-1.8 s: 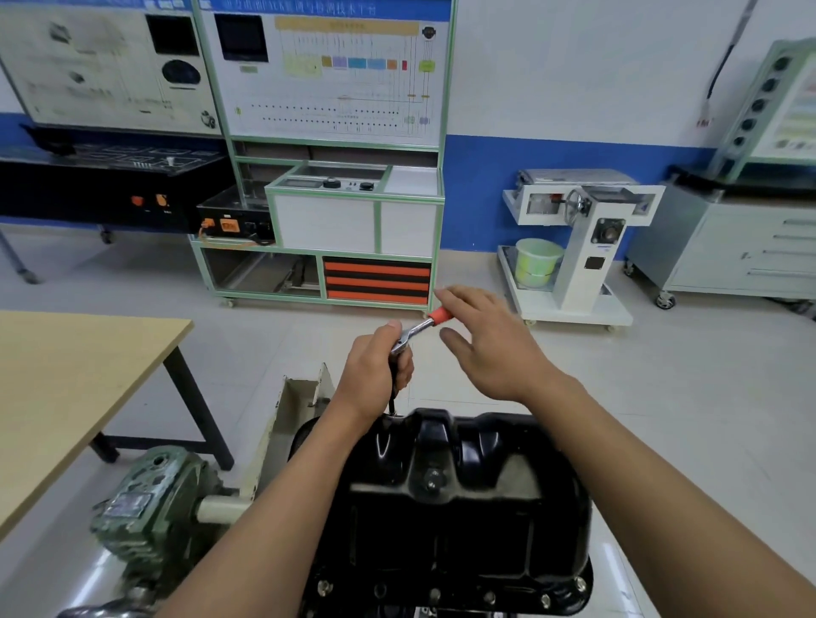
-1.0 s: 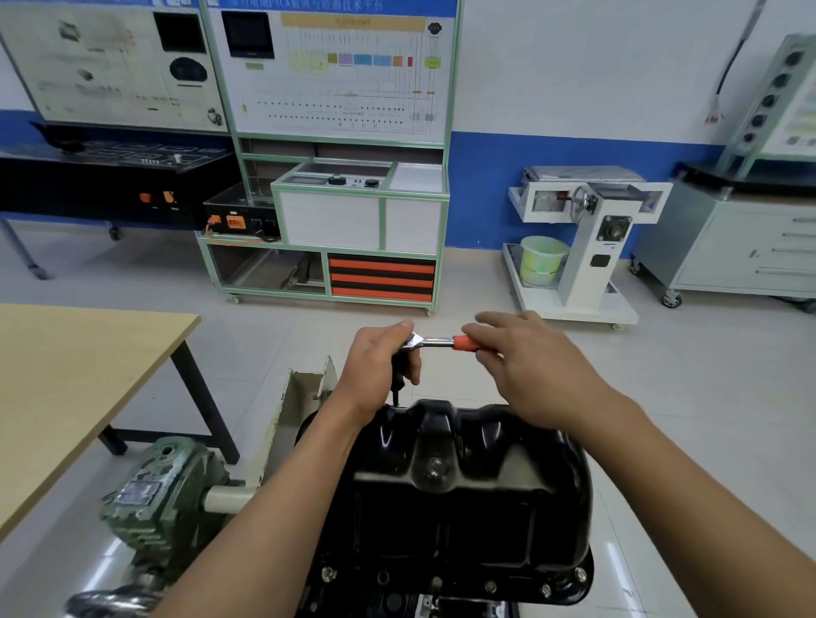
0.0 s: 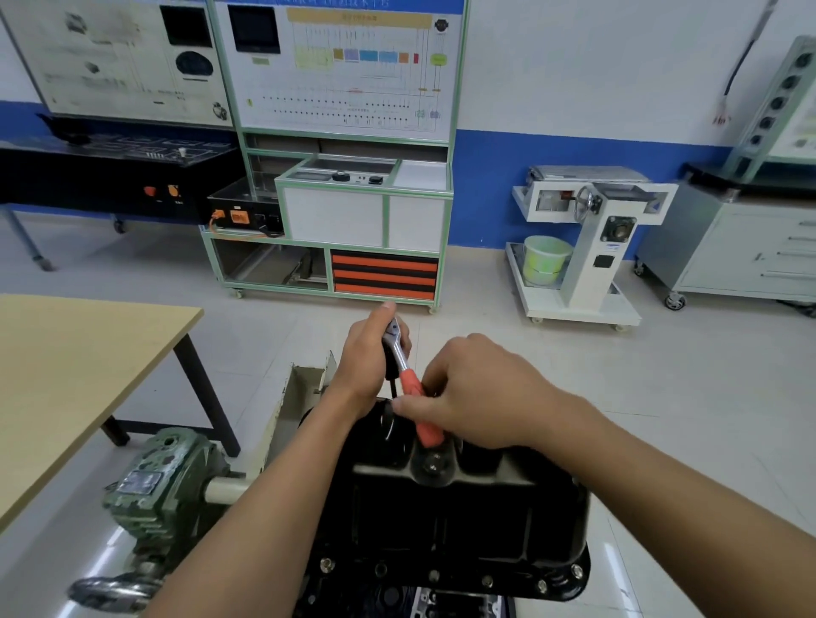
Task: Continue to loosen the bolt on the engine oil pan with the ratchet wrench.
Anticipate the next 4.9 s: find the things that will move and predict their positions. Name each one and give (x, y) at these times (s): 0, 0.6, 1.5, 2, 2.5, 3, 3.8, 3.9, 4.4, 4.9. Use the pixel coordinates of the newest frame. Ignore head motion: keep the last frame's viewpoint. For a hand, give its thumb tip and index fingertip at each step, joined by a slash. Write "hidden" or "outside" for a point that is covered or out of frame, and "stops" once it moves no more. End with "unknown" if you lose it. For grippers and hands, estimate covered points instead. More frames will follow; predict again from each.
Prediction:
red-handled ratchet wrench with black extension: (403, 362) (417, 329) (431, 339) (420, 330) (415, 347) (427, 333) (425, 334) (427, 354) (432, 344) (421, 333)
left hand: (394, 303)/(406, 348) (413, 322)/(422, 369) (413, 305)/(428, 360) (419, 322)/(434, 370) (404, 293)/(425, 329) (411, 311)/(424, 358) (411, 301)/(415, 353) (415, 301)/(418, 352) (416, 317)/(427, 369) (422, 312)/(423, 365)
right hand: (390, 401)/(434, 414) (464, 321)/(408, 287) (447, 350)/(460, 346) (471, 350)/(414, 291) (412, 368)/(441, 364) (460, 331)/(456, 333) (438, 335)/(452, 339) (417, 369)/(463, 379) (450, 347)/(454, 340) (450, 315)/(412, 306)

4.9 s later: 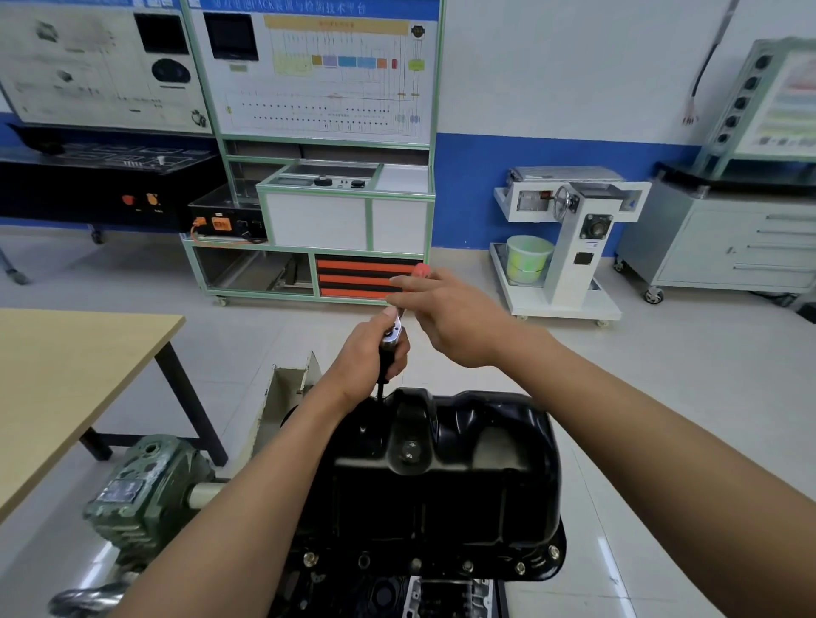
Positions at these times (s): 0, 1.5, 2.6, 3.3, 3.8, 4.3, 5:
red-handled ratchet wrench with black extension: (395, 327) (390, 317) (397, 322) (377, 355) (402, 322) (392, 312) (401, 331)
left hand: (395, 307)/(398, 358) (371, 293)/(392, 347) (393, 319)/(407, 361) (380, 293)/(389, 346) (388, 313)/(404, 348) (373, 296)/(394, 345) (378, 305)/(399, 344)
right hand: (423, 309)/(387, 302) (431, 319)/(416, 299) (418, 292)/(393, 290) (349, 383)/(399, 384) (445, 308)/(438, 316) (430, 308)/(421, 305) (429, 334)/(431, 328)

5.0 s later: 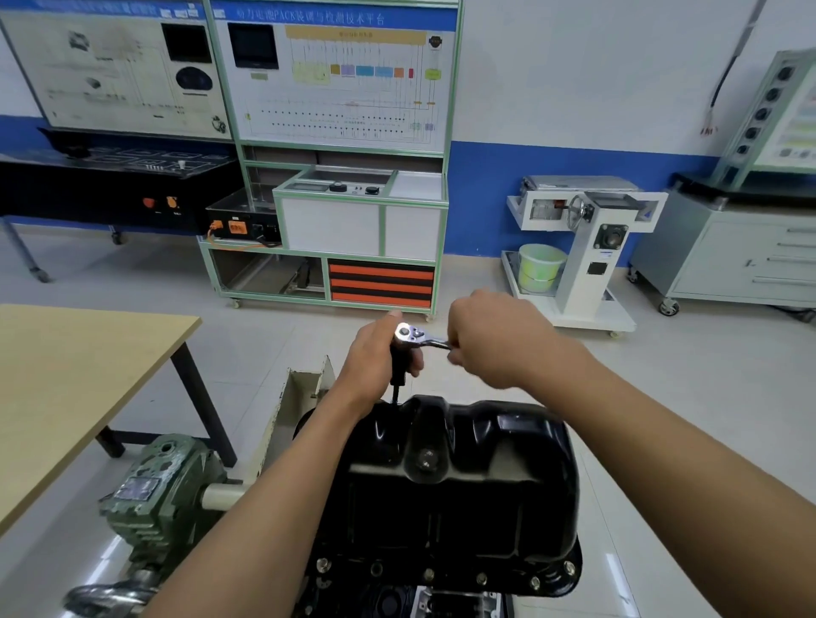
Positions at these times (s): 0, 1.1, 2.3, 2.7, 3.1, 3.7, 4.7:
red-handled ratchet wrench with black extension: (420, 339) (405, 348) (419, 340) (418, 351) (422, 334) (421, 335) (413, 321)
left hand: (397, 313)/(417, 352) (392, 301)/(406, 341) (399, 301)/(411, 349) (398, 312)/(414, 350) (428, 330)/(425, 348) (399, 308)/(413, 346) (418, 323)/(418, 360)
right hand: (448, 342)/(450, 337) (406, 372)/(438, 381) (440, 352)/(453, 356) (430, 385)/(464, 388) (466, 335)/(416, 294) (434, 354)/(462, 359) (446, 330)/(411, 286)

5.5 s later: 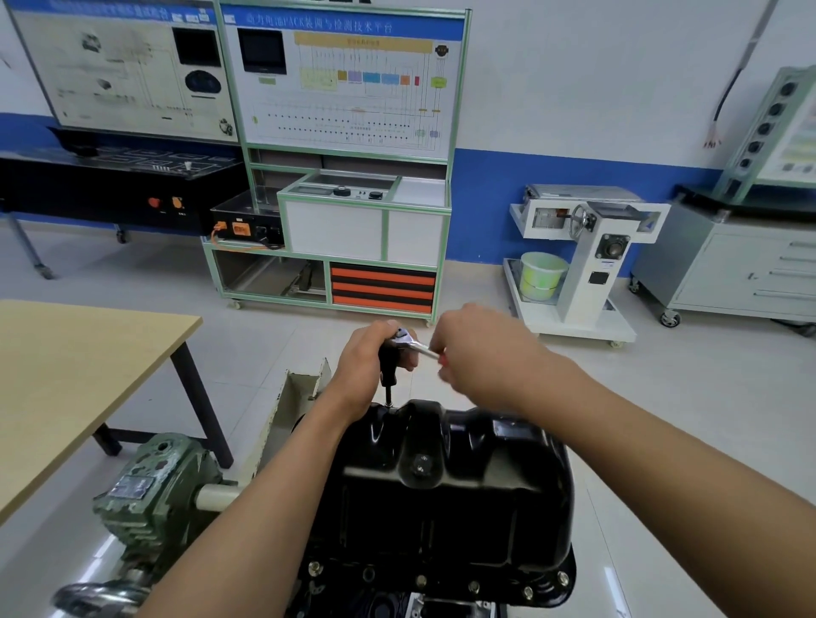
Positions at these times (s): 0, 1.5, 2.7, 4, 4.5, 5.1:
red-handled ratchet wrench with black extension: (412, 344) (418, 345) (415, 355) (399, 366) (414, 339) (406, 345)
left hand: (400, 323)/(419, 350) (401, 331)/(416, 366) (399, 326)/(414, 365) (391, 316)/(409, 357) (406, 334)/(425, 372) (387, 321)/(398, 357)
right hand: (445, 355)/(441, 359) (465, 351)/(451, 360) (431, 369)/(440, 372) (393, 388)/(428, 394) (464, 339)/(414, 308) (430, 351)/(443, 361)

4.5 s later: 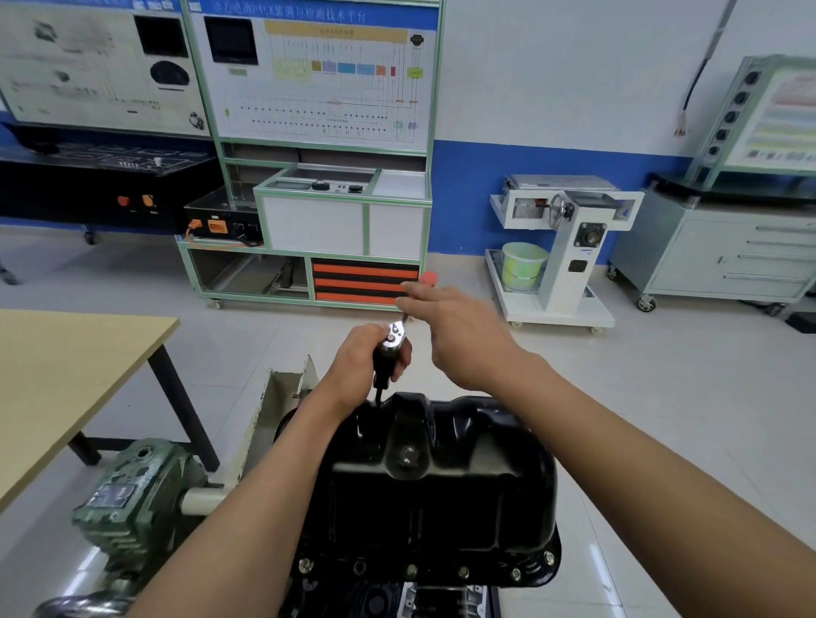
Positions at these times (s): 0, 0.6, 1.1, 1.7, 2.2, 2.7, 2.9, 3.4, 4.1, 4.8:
red-handled ratchet wrench with black extension: (396, 331) (388, 337) (400, 354) (395, 323) (383, 353) (403, 326) (393, 324) (395, 329) (407, 328) (395, 323)
left hand: (389, 326)/(409, 364) (369, 314)/(382, 350) (386, 319)/(395, 351) (384, 315)/(396, 363) (366, 299)/(386, 349) (393, 310)/(404, 356) (388, 314)/(400, 355) (376, 295)/(392, 346) (395, 322)/(409, 362) (375, 302)/(396, 350)
right hand: (447, 329)/(396, 300) (413, 343)/(426, 352) (424, 378)/(438, 389) (444, 349)/(407, 284) (379, 383)/(416, 379) (453, 324)/(428, 303) (438, 327)/(397, 275) (439, 339)/(440, 347) (457, 318)/(422, 300) (441, 328)/(444, 333)

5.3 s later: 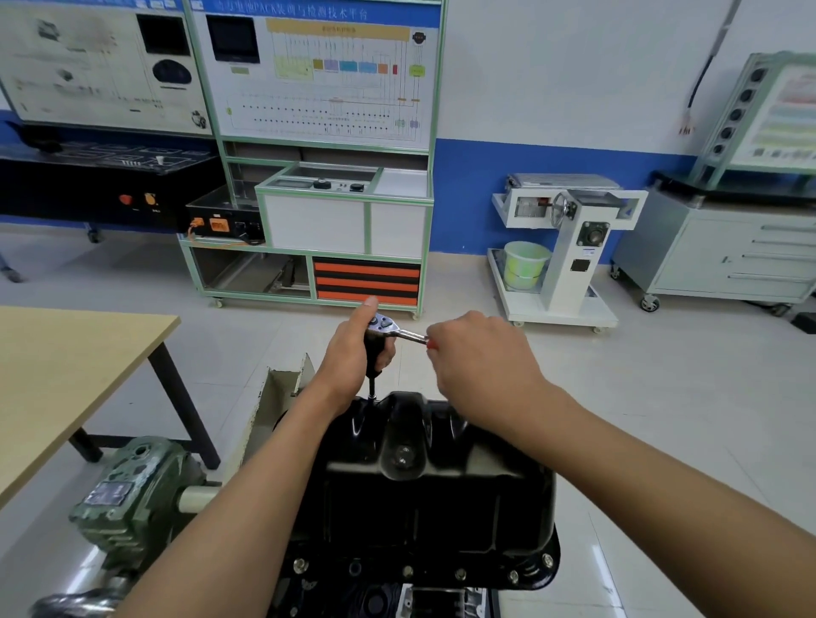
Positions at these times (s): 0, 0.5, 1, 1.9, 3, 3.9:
red-handled ratchet wrench with black extension: (394, 331) (393, 319) (394, 312) (401, 328) (399, 349) (394, 325)
left hand: (376, 297)/(391, 346) (388, 310)/(400, 356) (375, 287)/(393, 340) (397, 322)/(405, 362) (381, 299)/(392, 352) (380, 310)/(400, 336)
right hand: (442, 342)/(443, 351) (422, 299)/(400, 294) (439, 319)/(436, 318) (435, 312)/(409, 309) (415, 373)/(425, 365) (425, 335)/(418, 322)

